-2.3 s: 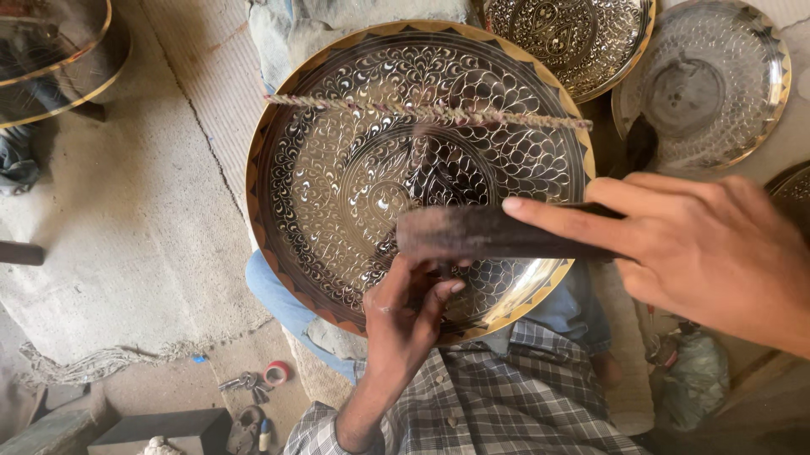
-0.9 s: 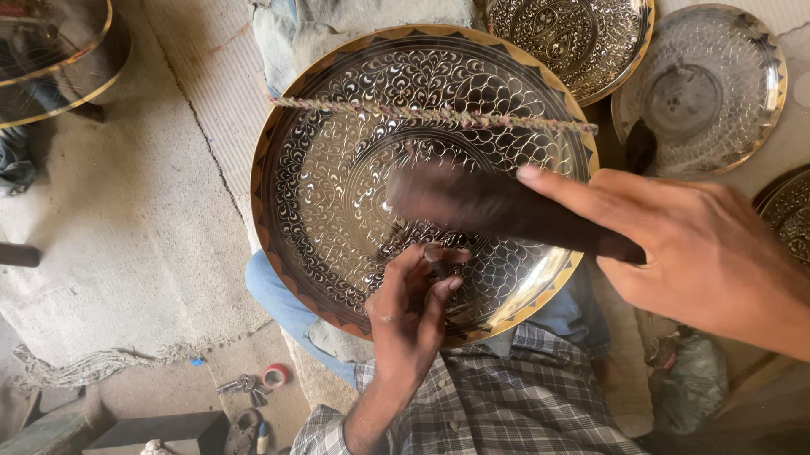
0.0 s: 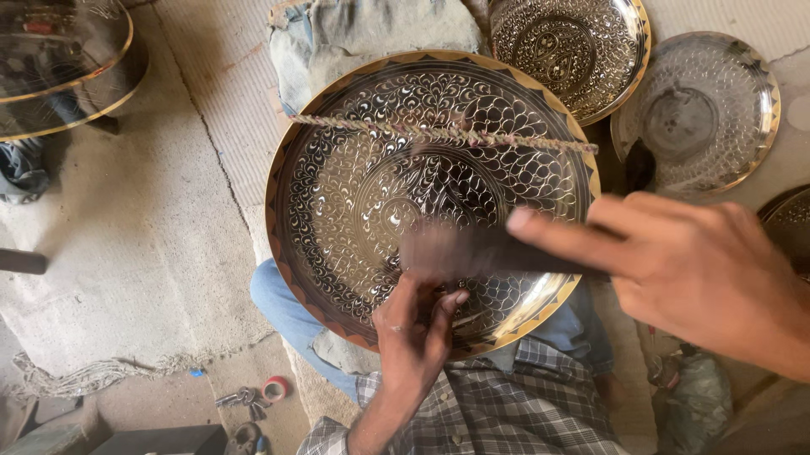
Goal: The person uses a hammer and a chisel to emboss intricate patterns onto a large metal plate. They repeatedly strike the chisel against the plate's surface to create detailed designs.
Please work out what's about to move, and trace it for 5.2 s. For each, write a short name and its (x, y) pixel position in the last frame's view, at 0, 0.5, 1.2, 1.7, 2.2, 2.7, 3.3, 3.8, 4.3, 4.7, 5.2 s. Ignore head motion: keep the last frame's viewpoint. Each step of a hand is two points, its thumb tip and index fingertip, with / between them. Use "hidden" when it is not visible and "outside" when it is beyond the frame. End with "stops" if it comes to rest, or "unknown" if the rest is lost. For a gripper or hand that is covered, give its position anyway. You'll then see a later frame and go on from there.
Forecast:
dark wooden mallet: (513, 250) (522, 237) (461, 236) (506, 241) (498, 248) (508, 252) (514, 254) (483, 240) (671, 244) (640, 273) (760, 352)
small metal chisel: (413, 288) (398, 297) (405, 300) (408, 294) (410, 293) (413, 296) (408, 299) (408, 290) (399, 288) (504, 286) (522, 314)
left hand: (452, 292)/(447, 262) (423, 315)/(386, 283) (426, 313)/(393, 293) (430, 311)/(396, 283) (432, 311)/(399, 283) (432, 311)/(400, 286) (430, 313)/(400, 290) (429, 308)/(398, 280) (417, 302)/(407, 269) (497, 315)/(520, 264) (493, 321)/(545, 295)
right hand: (602, 264)/(540, 197) (624, 256)/(543, 209) (565, 239)/(488, 199) (593, 247)/(475, 217) (589, 259)/(476, 207) (599, 246)/(482, 218) (601, 256)/(489, 216) (554, 247)/(479, 194) (594, 284)/(616, 259) (572, 319)/(604, 284) (651, 353)/(694, 340)

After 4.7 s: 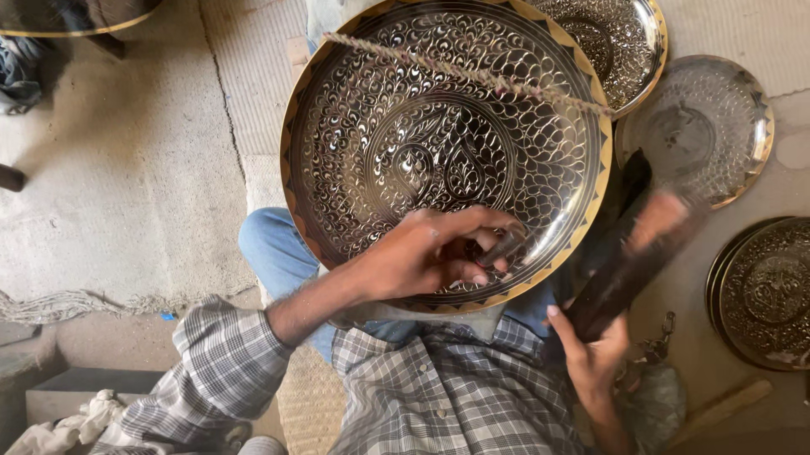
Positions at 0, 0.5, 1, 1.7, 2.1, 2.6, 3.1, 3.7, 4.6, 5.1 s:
dark wooden mallet: (623, 272) (725, 348) (594, 305) (719, 330) (634, 286) (643, 264) (580, 270) (575, 277) (625, 274) (715, 317)
small metal chisel: (501, 248) (512, 281) (512, 286) (510, 274) (513, 274) (515, 273) (510, 276) (503, 280) (494, 246) (507, 263)
left hand: (489, 275)/(520, 227) (483, 286)/(537, 264) (488, 296)/(540, 269) (495, 295)/(534, 264) (498, 293)/(535, 260) (481, 279)/(529, 260) (484, 282)/(532, 262) (477, 283)/(535, 257) (483, 267)/(506, 227) (492, 281)/(521, 242)
right hand: (552, 308)/(587, 280) (624, 343)/(666, 333) (613, 344)/(657, 319) (629, 330)/(722, 307) (600, 322)/(646, 281) (603, 311)/(632, 262) (604, 309)/(615, 261) (607, 312)/(615, 256) (539, 289)/(571, 262) (653, 303)/outside

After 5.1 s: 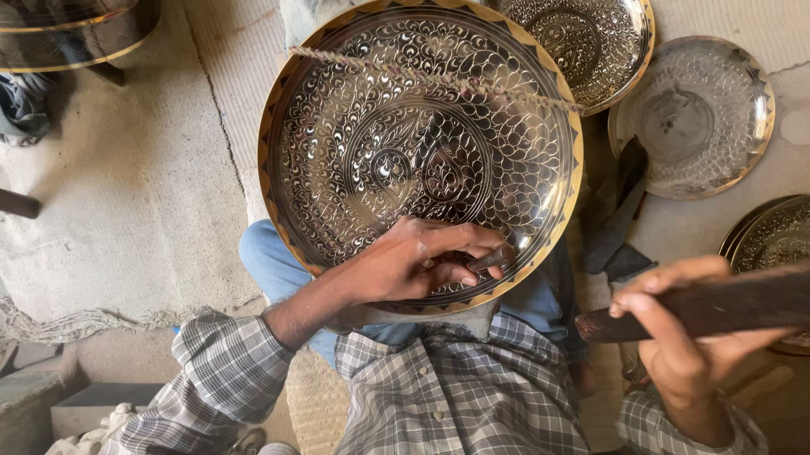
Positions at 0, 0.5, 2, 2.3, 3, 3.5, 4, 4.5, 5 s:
dark wooden mallet: (709, 307) (614, 217) (537, 238) (556, 232) (529, 231) (564, 197) (542, 215) (587, 181) (537, 228)
small metal chisel: (487, 260) (487, 250) (478, 254) (482, 247) (469, 246) (473, 234) (472, 236) stops
left hand: (473, 280)/(500, 239) (477, 270)/(500, 232) (470, 264)/(503, 227) (468, 260)/(496, 231) (461, 255)/(480, 221) (465, 254)/(480, 216) (467, 255)/(478, 222) (467, 252)/(480, 225) (459, 248)/(478, 224)
right hand: (644, 294)/outside (589, 277)/(622, 244) (590, 272)/(607, 203) (586, 278)/(596, 211) (592, 269)/(607, 210) (586, 251)/(604, 172) (592, 256)/(571, 182) (590, 259)/(587, 173) (602, 266)/(579, 199)

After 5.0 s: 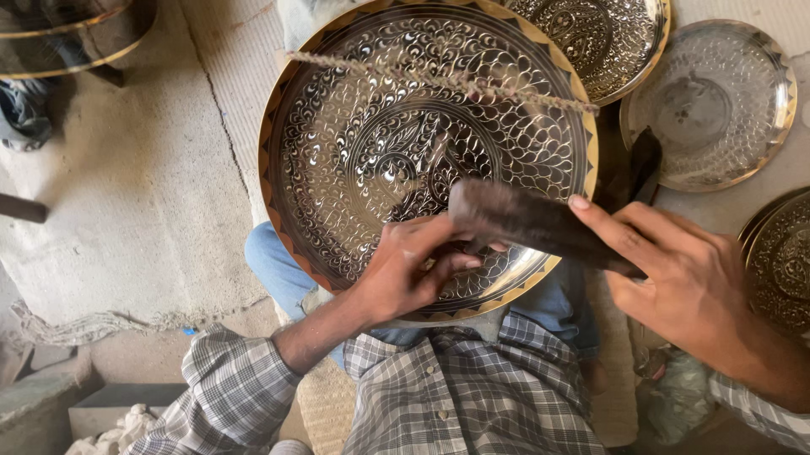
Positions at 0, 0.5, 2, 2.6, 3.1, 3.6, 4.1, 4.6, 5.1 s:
dark wooden mallet: (544, 227) (620, 240) (555, 180) (563, 187) (578, 185) (708, 292) (718, 237) (785, 208) (793, 244)
small metal chisel: (475, 245) (451, 224) (474, 224) (480, 226) (481, 229) (312, 179) (459, 175) (489, 196) (494, 192)
left hand: (463, 253)/(482, 228) (456, 242)/(455, 203) (473, 245)/(480, 208) (458, 244)/(481, 207) (467, 243)/(484, 213) (334, 212)/(307, 161) (465, 197)/(465, 150) (485, 212)/(495, 177) (487, 216)/(496, 173)
right hand: (614, 264)/(588, 197) (543, 275)/(575, 252) (600, 251)/(604, 171) (602, 259)/(607, 168) (612, 260)/(596, 188) (572, 285)/(650, 250) (592, 281)/(636, 236) (660, 258)/(708, 237) (698, 233)/(717, 232)

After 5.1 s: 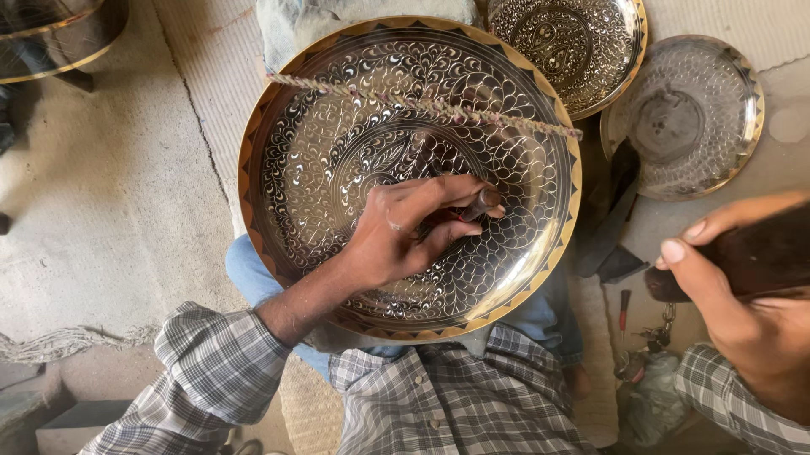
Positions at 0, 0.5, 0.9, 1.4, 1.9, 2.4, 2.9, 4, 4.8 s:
dark wooden mallet: (753, 259) (591, 176) (580, 164) (561, 170) (566, 166) (739, 127) (590, 181) (723, 257) (598, 195)
small metal chisel: (478, 206) (479, 203) (477, 205) (481, 205) (483, 205) (476, 199) (409, 154) (512, 197) (509, 197)
left hand: (471, 228)/(480, 188) (471, 227)/(479, 189) (469, 227)/(479, 190) (468, 228)/(482, 195) (468, 225)/(480, 189) (468, 222)/(476, 179) (432, 174)/(418, 136) (493, 216)/(529, 177) (488, 217)/(527, 175)
right hand: (669, 247)/(686, 246) (615, 237)/(642, 159) (609, 228)/(636, 143) (605, 228)/(587, 161) (617, 221)/(625, 136) (647, 201)/(665, 194) (614, 233)/(650, 162) (604, 276)/(669, 245) (617, 241)/(677, 188)

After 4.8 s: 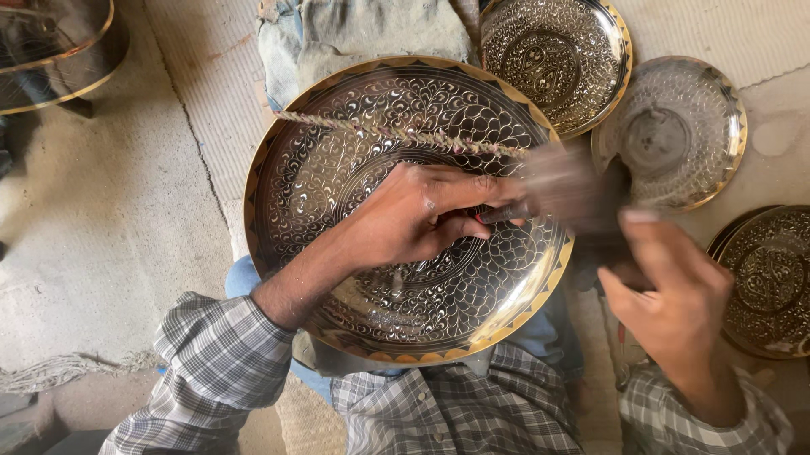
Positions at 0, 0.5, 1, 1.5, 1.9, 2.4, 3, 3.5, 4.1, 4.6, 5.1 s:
dark wooden mallet: (589, 209) (577, 198) (619, 178) (667, 145) (663, 141) (612, 151) (643, 126) (555, 161) (638, 107) (543, 160) (596, 111)
small metal chisel: (504, 212) (502, 207) (504, 203) (502, 203) (502, 200) (498, 198) (496, 192) (495, 196) (494, 191) (486, 193) (487, 185)
left hand: (485, 232)/(521, 192) (485, 225)/(522, 180) (483, 222)/(517, 182) (478, 223)/(514, 178) (478, 220)/(509, 172) (477, 217)/(505, 173) (478, 216)/(506, 165) (480, 221)/(500, 178) (477, 217)/(502, 162) (477, 214)/(499, 161) (473, 208)/(492, 154)
right hand: (609, 253)/(662, 201) (607, 249)/(654, 183) (604, 248)/(651, 167) (599, 232)/(633, 172) (615, 223)/(659, 151) (599, 228)/(647, 130) (596, 219)/(623, 145) (600, 209)/(627, 142) (591, 209)/(596, 146) (598, 202)/(615, 112) (599, 198)/(621, 117)

